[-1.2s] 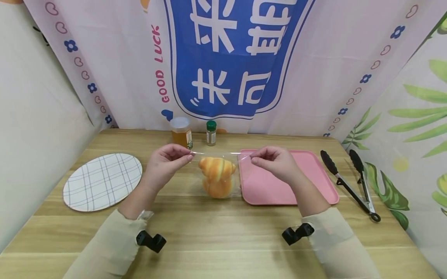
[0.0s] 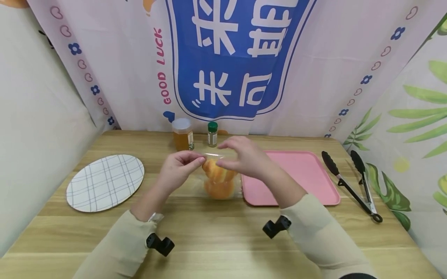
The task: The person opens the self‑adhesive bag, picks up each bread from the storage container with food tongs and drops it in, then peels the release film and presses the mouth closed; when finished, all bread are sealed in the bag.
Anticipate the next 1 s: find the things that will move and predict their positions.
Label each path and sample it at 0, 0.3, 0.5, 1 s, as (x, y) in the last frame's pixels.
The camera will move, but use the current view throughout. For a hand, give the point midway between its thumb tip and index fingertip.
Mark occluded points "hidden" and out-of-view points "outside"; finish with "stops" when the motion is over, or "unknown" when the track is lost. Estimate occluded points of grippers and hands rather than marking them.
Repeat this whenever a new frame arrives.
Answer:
right hand: (211, 157) (205, 165) (216, 165) (242, 162)

